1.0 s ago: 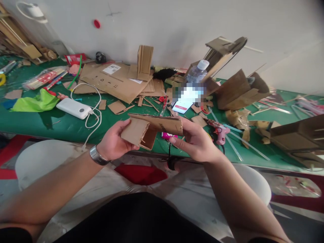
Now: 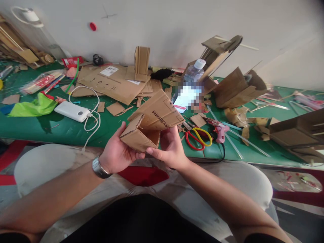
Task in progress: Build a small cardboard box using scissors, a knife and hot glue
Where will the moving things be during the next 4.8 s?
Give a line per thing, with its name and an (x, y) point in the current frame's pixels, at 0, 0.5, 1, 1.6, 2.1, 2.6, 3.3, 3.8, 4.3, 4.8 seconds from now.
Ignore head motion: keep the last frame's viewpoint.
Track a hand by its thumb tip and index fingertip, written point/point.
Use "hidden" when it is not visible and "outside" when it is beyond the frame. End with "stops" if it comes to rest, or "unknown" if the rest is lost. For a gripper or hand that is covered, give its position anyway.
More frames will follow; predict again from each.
small open cardboard box: (139, 136) (139, 127) (135, 131) (134, 129) (133, 131) (143, 131) (167, 113) (162, 117) (139, 130) (133, 131)
flat printed cardboard piece: (160, 113) (161, 112) (147, 138) (121, 135) (124, 135) (132, 134) (128, 127) (122, 115) (128, 134) (126, 136)
left hand: (126, 120)/(145, 130) (139, 129)/(144, 119) (133, 129)/(130, 123) (125, 145)/(125, 129) (123, 145)/(126, 131) (127, 143)/(127, 121) (119, 138)/(118, 118) (117, 127)/(114, 115) (127, 145)/(129, 122) (124, 143)/(127, 129)
right hand: (148, 150)/(164, 107) (154, 141)/(163, 106) (139, 152)/(139, 115) (133, 143)/(136, 117) (134, 143)/(135, 118) (141, 148)/(150, 115) (160, 128)/(173, 99) (157, 135)/(168, 104) (138, 143)/(142, 116) (134, 143)/(135, 118)

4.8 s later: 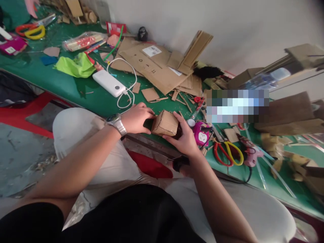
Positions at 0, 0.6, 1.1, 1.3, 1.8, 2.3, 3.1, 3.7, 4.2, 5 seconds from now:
small open cardboard box: (165, 124) (181, 117) (174, 123) (167, 125) (164, 126) (164, 125) (163, 126) (163, 126) (165, 126) (165, 126)
flat printed cardboard piece: (154, 126) (165, 129) (159, 131) (155, 128) (153, 127) (153, 126) (162, 130) (171, 133) stops
left hand: (150, 132)/(156, 120) (153, 129)/(155, 119) (151, 133)/(155, 120) (149, 133)/(155, 119) (147, 131)/(153, 120) (147, 133)/(155, 117) (151, 133)/(173, 113) (150, 132)/(169, 120) (157, 136)/(170, 121) (164, 133)/(177, 125)
right hand: (162, 136)/(172, 112) (178, 128)/(188, 107) (170, 134)/(181, 112) (162, 138)/(176, 113) (161, 137)/(172, 115) (160, 137)/(171, 114) (161, 139)/(168, 113) (170, 142)/(172, 113) (256, 144)/(254, 125) (232, 151)/(233, 153)

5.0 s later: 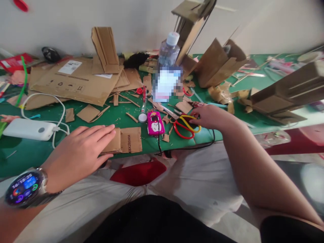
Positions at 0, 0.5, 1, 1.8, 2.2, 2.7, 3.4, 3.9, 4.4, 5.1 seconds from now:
red utility knife: hidden (195, 110) (207, 94) (143, 145) (139, 144) (131, 141) (129, 141) (124, 142) (127, 139) (127, 139)
right hand: (190, 120)/(192, 120) (191, 113)/(192, 108) (193, 99)/(197, 99) (141, 151)/(138, 142) (140, 150)/(130, 138) (134, 148)/(120, 134) (127, 150)/(121, 141) (121, 148)/(114, 145) (126, 141)/(121, 144) (125, 145)/(124, 143)

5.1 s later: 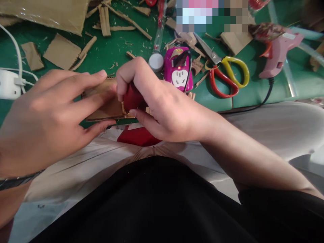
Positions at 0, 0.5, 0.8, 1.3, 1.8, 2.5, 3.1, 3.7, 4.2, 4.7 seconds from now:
red utility knife: (133, 98) (135, 95) (137, 91) (136, 89) (139, 76) (153, 58) (153, 85) (144, 94) (132, 99) (137, 96)
left hand: (110, 120)/(112, 89) (108, 119)/(117, 87) (109, 119)/(116, 88) (108, 120)/(115, 89) (108, 119)/(117, 86) (110, 116)/(119, 86) (110, 116)/(116, 86) (111, 118)/(115, 87) (108, 117)/(113, 91) (111, 116)/(119, 84)
right hand: (130, 109)/(127, 105) (138, 107)/(128, 101) (137, 108)/(128, 95) (128, 104)/(127, 93) (129, 94)/(128, 82) (134, 74)/(143, 53) (134, 92)/(145, 76) (137, 108)/(124, 91) (134, 111)/(127, 103) unknown

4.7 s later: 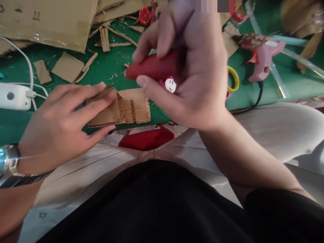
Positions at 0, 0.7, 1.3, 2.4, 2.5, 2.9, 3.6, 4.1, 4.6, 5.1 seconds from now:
small open cardboard box: (103, 108) (103, 108) (103, 108) (103, 108) (103, 108) (98, 107) (74, 81) (77, 78) (69, 94) (93, 95)
flat printed cardboard piece: (133, 106) (133, 106) (133, 106) (133, 106) (133, 106) (133, 106) (116, 115) (100, 131) (125, 136) (120, 146)
red utility knife: hidden hidden hidden hidden hidden (123, 82) (130, 75) stops
left hand: (110, 122)/(116, 93) (111, 122)/(117, 95) (109, 121)/(116, 98) (112, 132)/(99, 75) (110, 136)/(90, 71) (111, 129)/(79, 60) (89, 107)/(61, 64) (93, 101)/(65, 64) (42, 88)/(93, 104) (93, 121)/(117, 111)

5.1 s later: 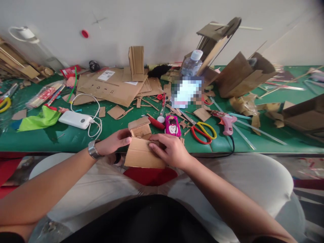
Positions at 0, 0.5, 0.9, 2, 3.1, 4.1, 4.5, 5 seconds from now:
small open cardboard box: (139, 128) (139, 129) (142, 131) (141, 132) (140, 133) (136, 139) (134, 139) (138, 132)
flat printed cardboard piece: (145, 153) (142, 158) (147, 153) (150, 148) (148, 148) (149, 146) stops
left hand: (133, 139)/(140, 138) (130, 136)/(137, 126) (134, 133)/(138, 126) (136, 137)/(141, 128) (137, 140)/(140, 130) (140, 142)/(141, 130) (141, 144)/(140, 131) (139, 146)/(136, 130)
right hand: (149, 144)/(148, 143) (145, 148)/(144, 148) (151, 144)/(151, 141) (155, 140)/(157, 138) (156, 140)/(147, 137) (144, 158)/(143, 128) (144, 157)/(142, 129) (146, 152)/(147, 130)

